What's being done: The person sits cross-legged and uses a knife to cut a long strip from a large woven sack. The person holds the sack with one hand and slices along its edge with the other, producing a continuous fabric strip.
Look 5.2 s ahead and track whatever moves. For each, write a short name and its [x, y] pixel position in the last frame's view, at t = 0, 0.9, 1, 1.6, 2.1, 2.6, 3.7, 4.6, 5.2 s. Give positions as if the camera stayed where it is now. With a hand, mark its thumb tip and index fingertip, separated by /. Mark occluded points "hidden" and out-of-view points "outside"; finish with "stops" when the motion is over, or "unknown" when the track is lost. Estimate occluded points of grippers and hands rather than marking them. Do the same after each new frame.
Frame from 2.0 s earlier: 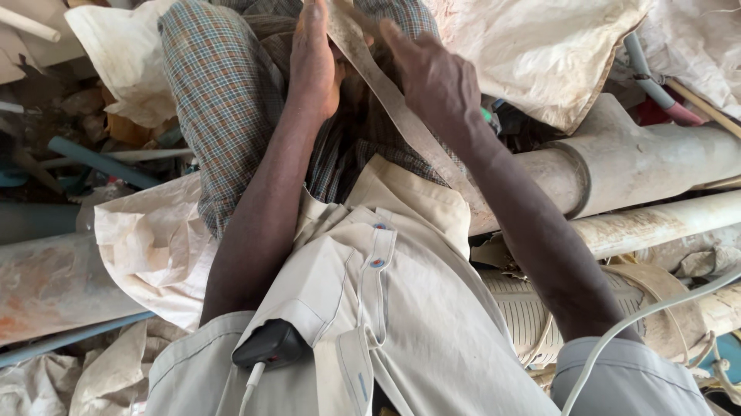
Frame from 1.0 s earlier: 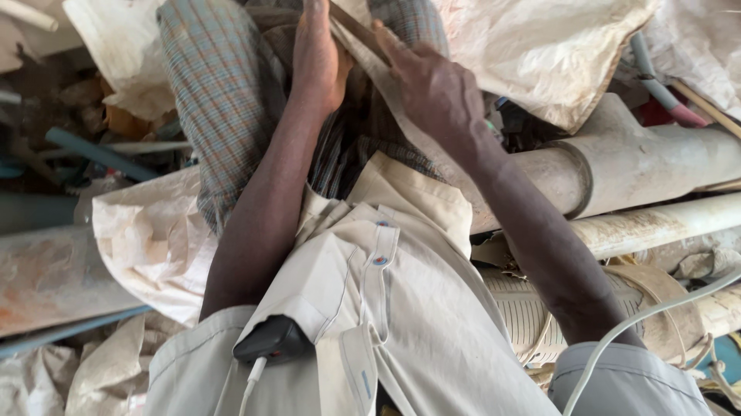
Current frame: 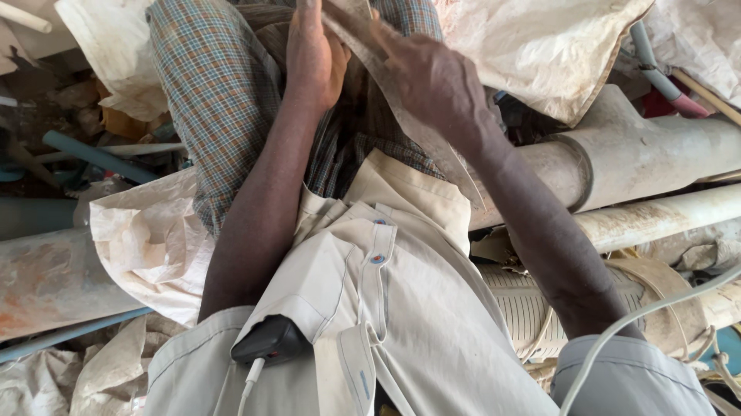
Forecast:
green-handled knife: [368, 37] [386, 23] [381, 33] [394, 29] [386, 45] [407, 23] [400, 28] [384, 33] [376, 38]
long tapered off-white strip: [397, 102] [411, 98] [407, 101] [412, 99] [406, 101] [410, 100] [404, 102] [398, 96] [396, 100]
left hand: outside outside/[351, 4] outside [344, 14]/outside [354, 19]/outside [361, 25]/outside [358, 30]/outside [335, 6]/[341, 27] [339, 8]/[346, 31]
right hand: [390, 55]/[387, 15] [414, 45]/[400, 12] [407, 55]/[396, 21] [409, 60]/[402, 25] [415, 57]/[408, 26] [422, 55]/[414, 24] [422, 57]/[414, 20] [409, 57]/[397, 17] [395, 49]/[387, 9]

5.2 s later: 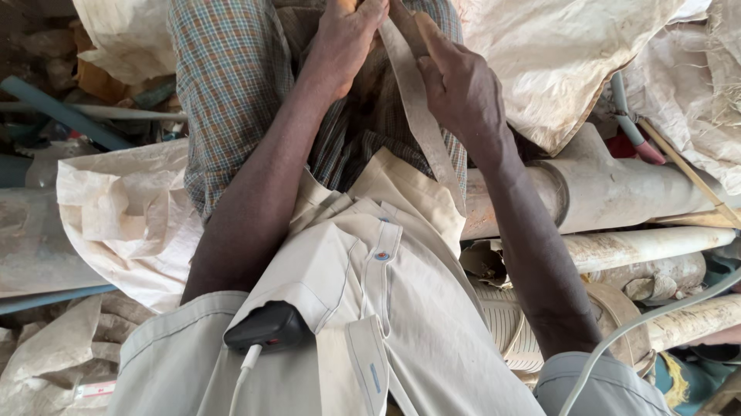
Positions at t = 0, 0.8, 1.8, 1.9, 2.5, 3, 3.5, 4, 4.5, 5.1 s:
green-handled knife: [411, 32] [419, 21] [410, 32] [427, 25] [416, 49] [434, 43] [425, 52] [422, 56] [423, 44] [423, 57]
left hand: outside/[379, 19] [393, 12]/outside [388, 10]/outside [386, 12]/outside [385, 14]/outside [388, 12]/[389, 10] [382, 10]/outside [381, 11]/[380, 18] [374, 20]/outside [380, 11]/[382, 9]
right hand: [426, 47]/[429, 6] [434, 46]/[433, 0] [433, 54]/[432, 17] [435, 52]/[436, 13] [436, 65]/[432, 32] [444, 69]/[441, 37] [443, 75]/[441, 43] stops

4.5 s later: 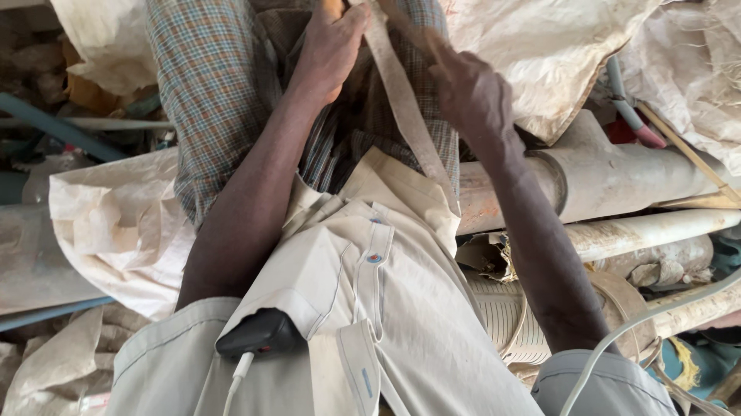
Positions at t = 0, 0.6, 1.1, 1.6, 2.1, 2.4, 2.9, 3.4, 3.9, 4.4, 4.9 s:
green-handled knife: [417, 38] [417, 52] [423, 40] [418, 29] [426, 8] [422, 8] [402, 16] [397, 13] outside [397, 19] outside
long tapered off-white strip: [402, 98] [411, 101] [406, 98] [404, 92] [402, 89] [403, 87] [400, 80] [395, 83] [394, 85] [392, 87] [398, 82]
left hand: [366, 15]/outside [372, 5]/[374, 3] [369, 7]/[367, 21] [364, 13]/outside [365, 10]/outside [366, 9]/outside [363, 3]/outside [358, 7]/outside [358, 13]/outside [356, 5]/outside [365, 10]/outside
right hand: [435, 71]/[435, 34] [433, 73]/[433, 38] [439, 71]/[437, 36] [446, 60]/[438, 30] [453, 40]/[435, 17] [444, 48]/[433, 18] [443, 31]/[421, 5] [437, 33]/[415, 8] [438, 29]/[420, 2] [430, 47]/[418, 17] outside

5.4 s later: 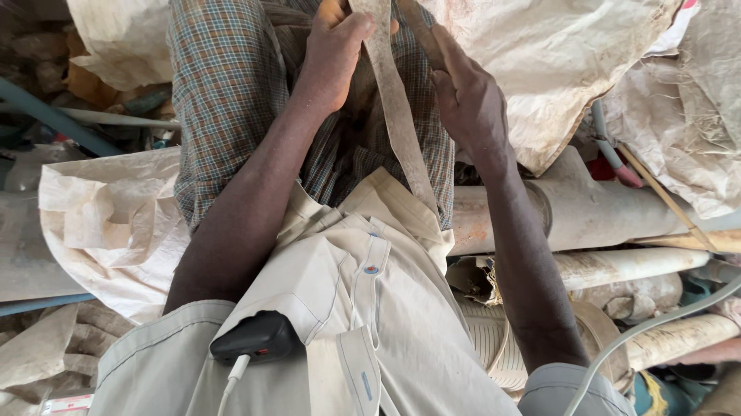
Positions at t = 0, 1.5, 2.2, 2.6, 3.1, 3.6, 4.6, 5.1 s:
green-handled knife: [428, 44] [392, 50] [403, 83] [388, 92] [393, 92] [394, 91] [395, 25] [381, 29]
long tapered off-white strip: [395, 102] [371, 99] [390, 124] [382, 126] [385, 132] [387, 132] [385, 89] [388, 102]
left hand: [370, 24]/outside outside [351, 11]/[360, 9] [341, 17]/[357, 20] [350, 16]/[369, 18] [347, 20]/[372, 29] outside [354, 7]/outside
right hand: [435, 69]/[442, 24] [415, 91]/[406, 44] [415, 113]/[410, 72] [402, 113]/[399, 77] [408, 117]/[402, 75] [408, 114]/[401, 75] [402, 56]/[406, 20] [395, 47]/[399, 4]

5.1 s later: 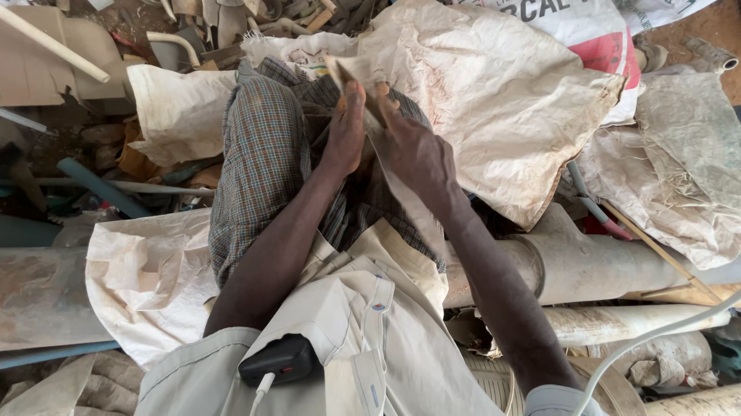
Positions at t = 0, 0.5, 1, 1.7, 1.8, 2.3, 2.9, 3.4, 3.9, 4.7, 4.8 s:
green-handled knife: [373, 109] [380, 92] [390, 111] [392, 99] [391, 100] [459, 176] [437, 152] [457, 143] [444, 151] [438, 165] [448, 158]
long tapered off-white strip: [387, 164] [366, 161] [356, 81] [382, 93] [382, 93] [437, 116] [453, 140] [445, 145] [441, 137] [429, 154] [438, 139]
left hand: [352, 94]/[358, 83] [348, 123]/[345, 89] [359, 108]/[351, 80] [374, 66]/[378, 34] [372, 66]/[377, 38] [379, 46]/[425, 44] [404, 90]/[434, 76] [413, 100]/[439, 87] [410, 95]/[435, 81] [409, 90]/[436, 83] [410, 88]/[438, 85]
right hand: [385, 121]/[386, 90] [388, 134]/[380, 117] [404, 135]/[399, 99] [392, 135]/[403, 96] [391, 134]/[402, 97] [431, 175]/[440, 147] [453, 175]/[453, 145] [452, 167]/[454, 146] [453, 171]/[451, 144] [459, 178]/[454, 150] [457, 177]/[455, 152]

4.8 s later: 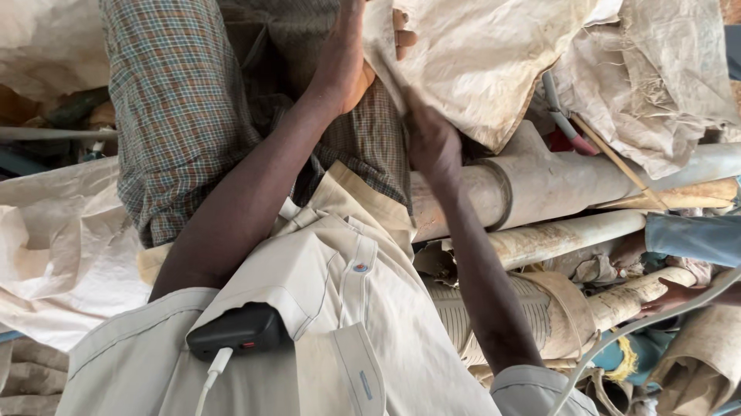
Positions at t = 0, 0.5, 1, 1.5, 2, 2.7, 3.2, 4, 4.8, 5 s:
green-handled knife: [401, 95] [393, 107] [405, 101] [407, 103] [400, 103] [419, 130] [431, 138] [430, 117] [419, 108] [438, 118]
long tapered off-white strip: [388, 72] [392, 81] [403, 59] [432, 58] [439, 58] [430, 59] [441, 66] [441, 73] [430, 71] [431, 77]
left hand: [348, 1]/outside [352, 9]/outside [370, 34]/outside [402, 27]/outside [426, 32]/[418, 1] [372, 18]/outside [400, 46]/[398, 22] [404, 45]/[409, 21] [392, 43]/[398, 19] [397, 45]/[403, 22]
right hand: [411, 118]/[408, 88] [416, 119]/[412, 87] [412, 124]/[414, 93] [410, 126]/[418, 95] [404, 125]/[410, 97] [412, 149]/[420, 124] [431, 144]/[435, 123] [430, 126]/[431, 105] stops

